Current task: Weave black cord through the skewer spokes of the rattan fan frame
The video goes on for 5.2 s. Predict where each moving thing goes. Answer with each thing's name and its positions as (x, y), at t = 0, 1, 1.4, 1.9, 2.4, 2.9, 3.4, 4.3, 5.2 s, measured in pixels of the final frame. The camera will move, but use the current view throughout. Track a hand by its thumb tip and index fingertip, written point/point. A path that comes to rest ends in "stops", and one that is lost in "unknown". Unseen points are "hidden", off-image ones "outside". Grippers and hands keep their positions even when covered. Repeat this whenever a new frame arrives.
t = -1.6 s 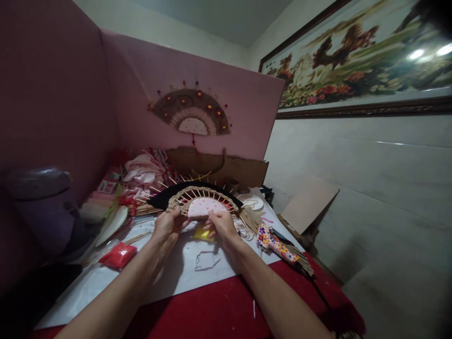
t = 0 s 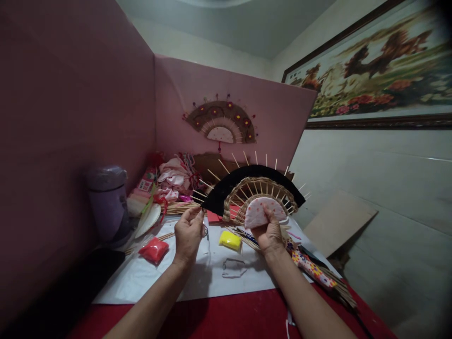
left hand: (206, 210)/(202, 207) (210, 219)/(210, 211) (214, 220)/(215, 222) (206, 210)/(202, 210) (206, 211)/(204, 215) (206, 211)/(201, 215) (206, 211)/(201, 219) (203, 210)/(194, 221) (202, 212)/(197, 219)

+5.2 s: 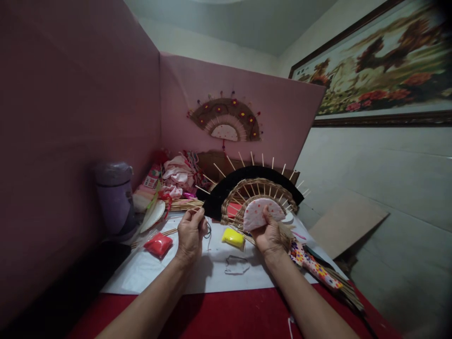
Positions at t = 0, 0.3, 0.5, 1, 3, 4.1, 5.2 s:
black cord strand: (208, 229) (208, 229) (210, 229) (211, 227) (213, 233) (213, 215) (215, 212)
left hand: (205, 208)/(200, 215) (206, 209)/(199, 219) (208, 209)/(204, 218) (211, 212)/(211, 219) (223, 218)/(219, 220) (217, 221)/(215, 210) (217, 219)/(216, 216)

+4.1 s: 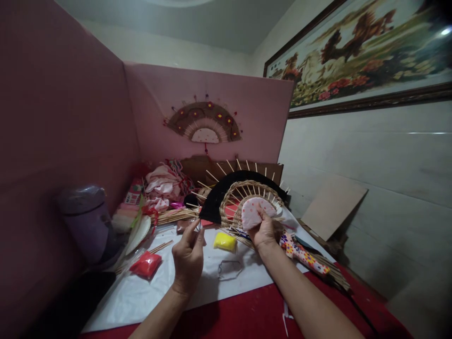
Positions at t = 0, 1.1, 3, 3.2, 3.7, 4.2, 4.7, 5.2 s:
rattan fan frame with skewer spokes: (244, 197) (245, 197) hidden (239, 208) (237, 211) (238, 209) (236, 212) (235, 216)
black cord strand: (199, 225) (201, 222) (203, 231) (202, 236) (208, 237) (205, 235) (204, 231) (201, 234)
left hand: (203, 231)/(200, 220) (203, 229)/(203, 226) (196, 226)/(195, 226) (197, 226)/(196, 227) (204, 230)/(203, 234) (213, 234)/(212, 234) (200, 225)/(201, 226) (193, 224)/(193, 225)

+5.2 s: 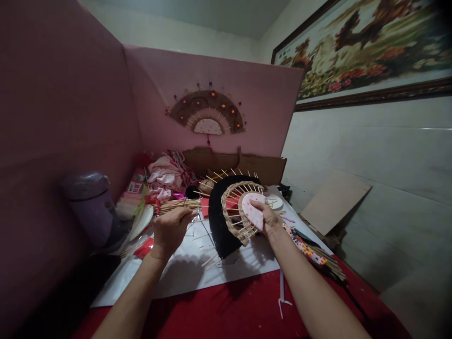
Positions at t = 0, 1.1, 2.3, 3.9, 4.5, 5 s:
rattan fan frame with skewer spokes: (235, 207) (237, 214) (236, 223) hidden (232, 234) (235, 232)
black cord strand: (201, 223) (205, 223) (199, 224) (195, 222) (194, 231) (198, 226)
left hand: (194, 213)/(194, 215) (210, 223)/(207, 226) (191, 212)/(190, 215) (188, 212)/(188, 213) (192, 216)/(188, 220) (197, 221)/(196, 221)
right hand: (249, 201)/(245, 199) (252, 202)/(245, 202) (250, 210)/(246, 209) unknown

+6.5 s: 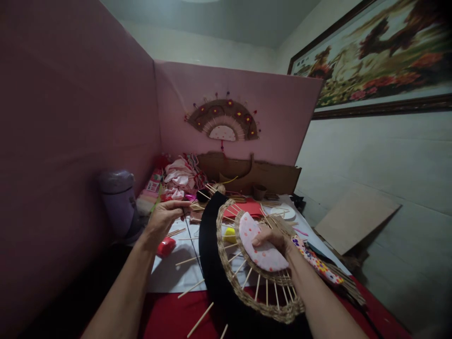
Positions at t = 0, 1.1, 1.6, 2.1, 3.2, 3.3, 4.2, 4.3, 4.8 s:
rattan fan frame with skewer spokes: (234, 249) (234, 242) (230, 224) (241, 207) (269, 197) (270, 197) (264, 200) stops
black yarn ball: (203, 196) (203, 196) (203, 196) (203, 196) (203, 196) (202, 192) (187, 193) (188, 201) (195, 196)
black cord strand: (188, 228) (197, 224) hidden hidden (206, 182) (202, 181) (223, 144) (221, 176) (216, 183)
left hand: (188, 211)/(190, 203) (205, 216)/(205, 216) unknown
right hand: (255, 245)/(243, 233) (254, 237)/(240, 232) (248, 215)/(238, 216) (262, 204)/(255, 203) (288, 199)/(277, 194) (289, 199)/(278, 195) (280, 202)/(273, 199) stops

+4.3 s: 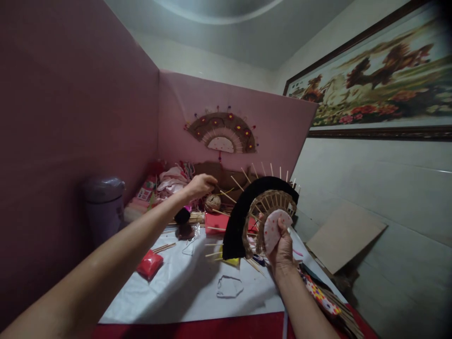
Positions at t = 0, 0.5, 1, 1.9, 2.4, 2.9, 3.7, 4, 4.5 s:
rattan fan frame with skewer spokes: (261, 216) (259, 216) (271, 212) (267, 215) (265, 216) (264, 218) stops
black yarn ball: (182, 216) (190, 210) (196, 205) (210, 246) (205, 253) stops
black cord strand: (218, 188) (212, 195) (207, 200) (210, 212) (203, 209) (205, 199) (206, 208) (204, 214) (208, 209)
right hand: (277, 220)/(269, 216) (276, 220)/(267, 216) (290, 218)/(278, 211) (283, 219)/(271, 213) unknown

